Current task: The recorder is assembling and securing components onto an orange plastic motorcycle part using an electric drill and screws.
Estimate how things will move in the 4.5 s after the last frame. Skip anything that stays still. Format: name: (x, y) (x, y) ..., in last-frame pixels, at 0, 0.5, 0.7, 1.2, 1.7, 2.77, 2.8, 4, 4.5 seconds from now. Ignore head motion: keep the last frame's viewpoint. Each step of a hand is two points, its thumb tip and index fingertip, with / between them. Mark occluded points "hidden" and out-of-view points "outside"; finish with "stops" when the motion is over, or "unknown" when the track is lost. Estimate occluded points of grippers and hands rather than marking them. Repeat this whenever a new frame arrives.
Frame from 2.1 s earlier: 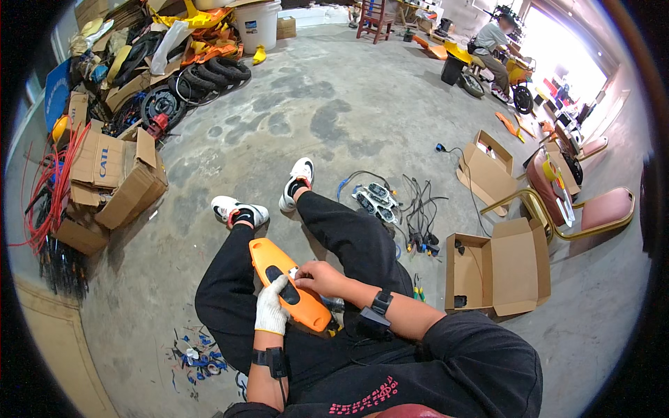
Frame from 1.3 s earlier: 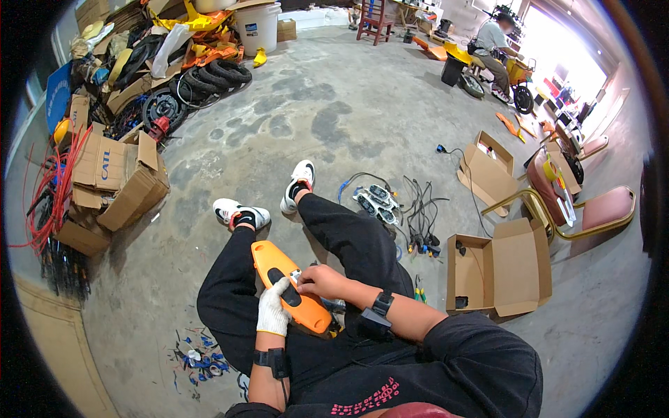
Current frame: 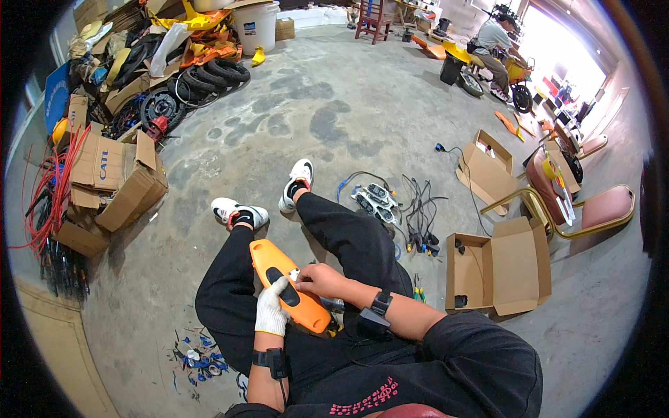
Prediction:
orange plastic motorcycle part with black oval inset: (289, 286) (289, 285) (289, 285) (288, 286) (289, 286) (289, 286) (289, 286) (283, 273) (286, 267)
right hand: (298, 286)/(300, 282) (298, 287)/(301, 283) (298, 287)/(301, 283) (298, 285)/(300, 281) (298, 286)/(301, 283) (297, 284)/(304, 282) (297, 284)/(304, 282) (306, 277)/(307, 273) (307, 272)/(309, 270)

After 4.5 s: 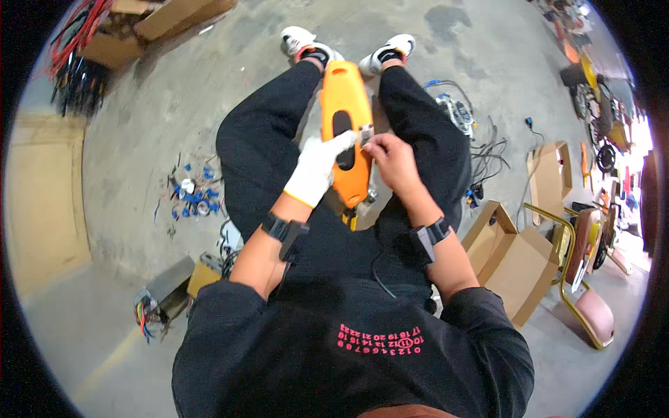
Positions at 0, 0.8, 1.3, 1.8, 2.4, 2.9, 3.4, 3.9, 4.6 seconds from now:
orange plastic motorcycle part with black oval inset: (347, 132) (337, 146) (335, 145) (335, 147) (333, 148) (333, 148) (334, 150) (332, 150) (338, 148)
left hand: (351, 139)/(350, 129) (336, 141)/(337, 131) (336, 143)/(338, 134) (336, 140)/(338, 135) (333, 142)/(335, 135) (333, 142)/(335, 137) (335, 141)/(337, 138) (332, 142)/(335, 137) (338, 137)/(340, 133)
right hand: (366, 148)/(368, 148) (350, 152)/(356, 149) (348, 152)/(356, 153) (345, 154)/(347, 147) (345, 156)/(345, 145) (345, 156)/(345, 148) (346, 154)/(347, 147) (344, 157)/(344, 145) (378, 82)/(378, 49)

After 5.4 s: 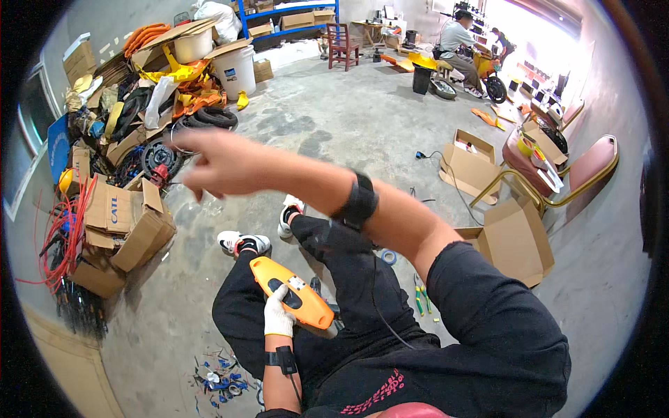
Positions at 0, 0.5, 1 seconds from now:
right hand: (189, 180)/(171, 145) (290, 287)/(283, 276) (75, 131)/(72, 87)

